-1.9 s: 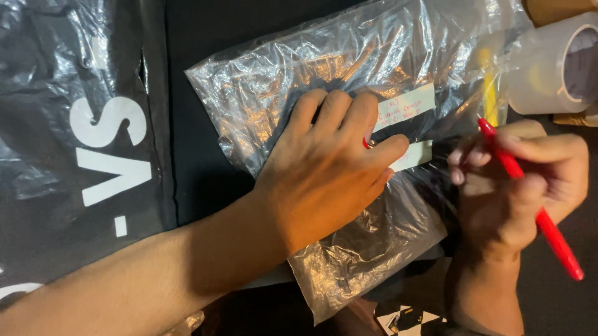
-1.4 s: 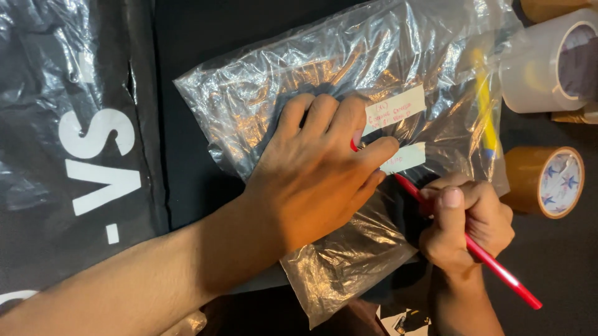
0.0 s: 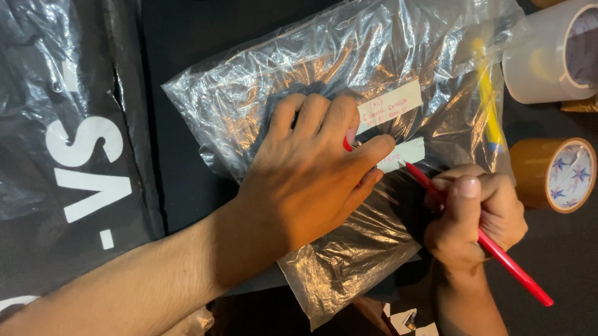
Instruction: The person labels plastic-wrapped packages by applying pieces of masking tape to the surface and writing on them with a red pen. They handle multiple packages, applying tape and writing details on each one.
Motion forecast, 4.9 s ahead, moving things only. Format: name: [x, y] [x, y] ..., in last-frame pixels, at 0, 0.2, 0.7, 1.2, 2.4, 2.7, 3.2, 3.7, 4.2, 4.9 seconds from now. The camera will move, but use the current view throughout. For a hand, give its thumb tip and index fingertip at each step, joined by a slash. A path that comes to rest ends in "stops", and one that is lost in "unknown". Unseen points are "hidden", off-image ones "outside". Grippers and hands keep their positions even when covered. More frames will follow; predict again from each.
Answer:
red pen: [479, 234] [513, 215] [506, 200] [505, 194] [512, 189] [507, 183] [528, 177] [552, 247] [521, 321] [484, 212]
red pen cap: [348, 144] [349, 143] [351, 149] [352, 151] [350, 149] [349, 148] [343, 154] [397, 228] [366, 292] [297, 217]
plastic-wrapped black package: [363, 155] [363, 155] [363, 155] [363, 155] [363, 155] [363, 155] [363, 155] [363, 155] [363, 155] [366, 170]
left hand: [374, 162]/[375, 145] [375, 163]/[369, 149] [372, 150]/[383, 148] [381, 150]/[382, 149] [376, 153]/[391, 140] [376, 156]/[388, 141] [383, 194]/[401, 139] [420, 244]/[464, 163] [383, 303]/[376, 261] [306, 221]/[306, 201]
right hand: [471, 177]/[458, 205] [528, 186]/[499, 157] [454, 133]/[445, 180] [448, 129]/[466, 184] [445, 127]/[468, 178] [446, 127]/[464, 177] [482, 111]/[483, 147] [528, 222]/[500, 202] [539, 307]/[472, 281] [465, 178]/[454, 167]

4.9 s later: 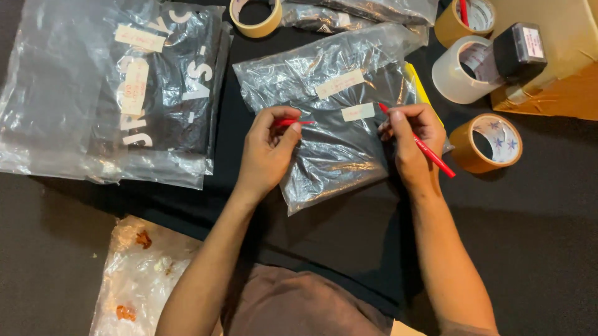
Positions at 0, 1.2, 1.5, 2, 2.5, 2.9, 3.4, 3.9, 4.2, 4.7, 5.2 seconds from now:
red pen: [418, 141] [336, 156] [473, 169] [425, 177] [376, 136] [234, 117] [306, 30] outside [316, 36] [408, 39] [425, 27]
red pen cap: [291, 122] [298, 145] [422, 198] hidden hidden hidden hidden hidden hidden hidden hidden
plastic-wrapped black package: [338, 117] [342, 121] [342, 121] [346, 135] [270, 94] [131, 74] [132, 75] [123, 66] stops
plastic-wrapped black package: [369, 4] [369, 4] [369, 4] [369, 4] [369, 4] [369, 4] [369, 4] outside [322, 27] [339, 116] [329, 115]
left hand: [295, 125]/[296, 113] [292, 136]/[299, 148] [302, 107]/[310, 114] [297, 91]/[275, 85] [165, 76]/[115, 44] [44, 87]/outside [59, 66]/[42, 40] [242, 68]/[250, 61] [301, 3]/[278, 13] [289, 98]/[283, 90] [278, 64]/[261, 30]
right hand: [394, 111]/[391, 112] [316, 129]/[300, 133] [454, 137]/[418, 162] [406, 166]/[399, 188] [341, 118]/[358, 122] [215, 115]/[220, 73] [302, 38]/[310, 14] [368, 4]/outside [304, 63]/[310, 60] [401, 50]/[407, 32] [427, 48]/[425, 18]

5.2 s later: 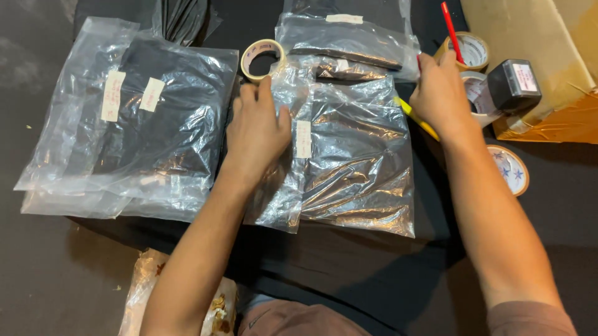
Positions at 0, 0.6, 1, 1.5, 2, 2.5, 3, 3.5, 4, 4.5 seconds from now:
red pen: [420, 65] [418, 91] [421, 95] [424, 102] [428, 108] stops
cream masking tape roll: [263, 60] [268, 63] [289, 34] [360, 40] [332, 63] [330, 64] [330, 70] [328, 68] [355, 53] [341, 86]
yellow box cutter: [418, 119] [418, 119] [404, 96] [393, 79] [375, 93] [378, 88] [374, 85] [380, 75] [392, 84] [361, 93]
strip of masking tape: hidden hidden hidden hidden hidden hidden hidden [353, 84] [369, 72] [337, 69]
left hand: [282, 108]/[267, 80] [276, 89]/[269, 79] [296, 30]/[290, 21] [343, 42]/[364, 20] [321, 53]/[336, 48] [329, 64]/[339, 53] [320, 58]/[334, 56] [301, 50]/[330, 51] [364, 87]/[363, 59] [334, 61]/[335, 60]
right hand: [424, 84]/[420, 57] [423, 118]/[428, 108] [405, 72]/[394, 72] [374, 49]/[371, 69] [365, 63]/[349, 91] [356, 76]/[356, 86] [355, 90]/[359, 91] [365, 86]/[362, 88] [374, 72]/[375, 75] [340, 109]/[345, 92]

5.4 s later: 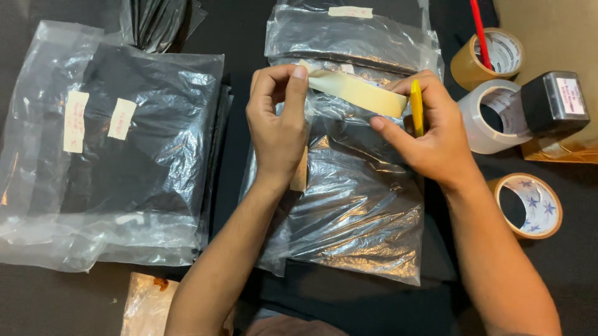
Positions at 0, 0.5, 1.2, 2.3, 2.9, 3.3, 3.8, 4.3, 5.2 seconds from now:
cream masking tape roll: [366, 95] [412, 98] [373, 118] [359, 121] [361, 121] [355, 126] [358, 120] [364, 119] [348, 117]
yellow box cutter: [417, 108] [452, 105] [409, 108] [382, 107] [392, 110] [385, 113] [387, 111] [397, 108] [408, 179]
strip of masking tape: [320, 80] [359, 139] [353, 174] [342, 178] [339, 173] [339, 177] [340, 182] [340, 187] [340, 187]
left hand: [298, 72]/[304, 77] [331, 156]/[327, 145] [348, 184]/[345, 183] [337, 189]/[326, 205] [335, 191]/[342, 170] [358, 208]/[347, 172] [359, 211]/[349, 172] [362, 163]/[362, 134] [347, 155]/[360, 131]
right hand: [377, 118]/[394, 96] [430, 85]/[426, 67] [380, 98]/[383, 78] [385, 115]/[375, 89] [380, 108]/[382, 94] [373, 115]/[375, 92] [374, 106]/[379, 100] [373, 104]/[379, 93] [428, 180]/[423, 165]

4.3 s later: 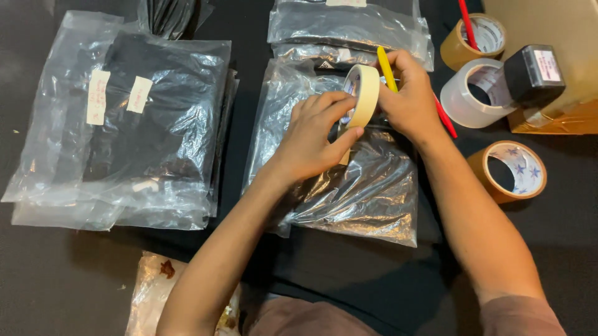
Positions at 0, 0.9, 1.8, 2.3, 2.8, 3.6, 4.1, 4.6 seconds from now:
red pen: [438, 106] [438, 106] [438, 106] [438, 106] [438, 106] [438, 106] [429, 95] [423, 87]
cream masking tape roll: [361, 96] [343, 93] [343, 97] [345, 96] [316, 78] [347, 95] [369, 24] [373, 30]
yellow box cutter: [388, 72] [408, 120] [377, 138] [381, 134] [408, 101] [440, 112] stops
left hand: [359, 131]/[359, 106] [344, 120]/[356, 100] [339, 125]/[352, 105] [338, 127]/[352, 118] [319, 107]/[329, 89] [341, 119]/[356, 108] [352, 160]/[354, 133] [274, 130]/[252, 112]
right hand: [368, 80]/[373, 70] [419, 144]/[415, 132] [382, 158]/[375, 138] [394, 163]/[384, 132] [412, 127]/[409, 104] [348, 139]/[351, 98] [372, 38]/[386, 5] [430, 103]/[428, 99]

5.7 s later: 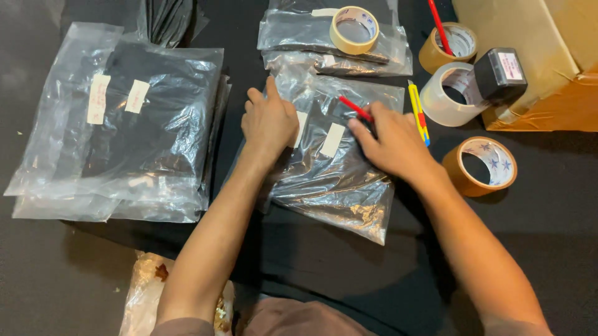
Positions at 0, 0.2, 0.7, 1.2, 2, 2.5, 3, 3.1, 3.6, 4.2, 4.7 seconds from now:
red pen: [363, 113] [365, 132] [425, 135] [400, 120] [392, 137] [414, 141] [367, 135] [369, 134] [403, 159] [398, 164] [403, 164]
red pen cap: hidden hidden [396, 165] [352, 114] [305, 121] [290, 146] [301, 148] stops
strip of masking tape: [332, 140] [334, 142] [336, 154] [343, 151] stops
left hand: [283, 105]/[267, 81] [299, 100]/[289, 77] [343, 98]/[350, 74] [363, 125]/[372, 112] [300, 132]/[311, 127] [309, 156]/[293, 150] [336, 159]/[327, 137] [335, 160]/[325, 139] stops
right hand: [354, 125]/[366, 118] [351, 127]/[368, 133] [413, 121]/[386, 134] [404, 111]/[384, 115] [383, 134]/[374, 130] [407, 123]/[396, 117] [344, 155]/[354, 114] [347, 149]/[354, 112] [356, 125]/[363, 144] [353, 134]/[355, 161] [358, 133]/[355, 161]

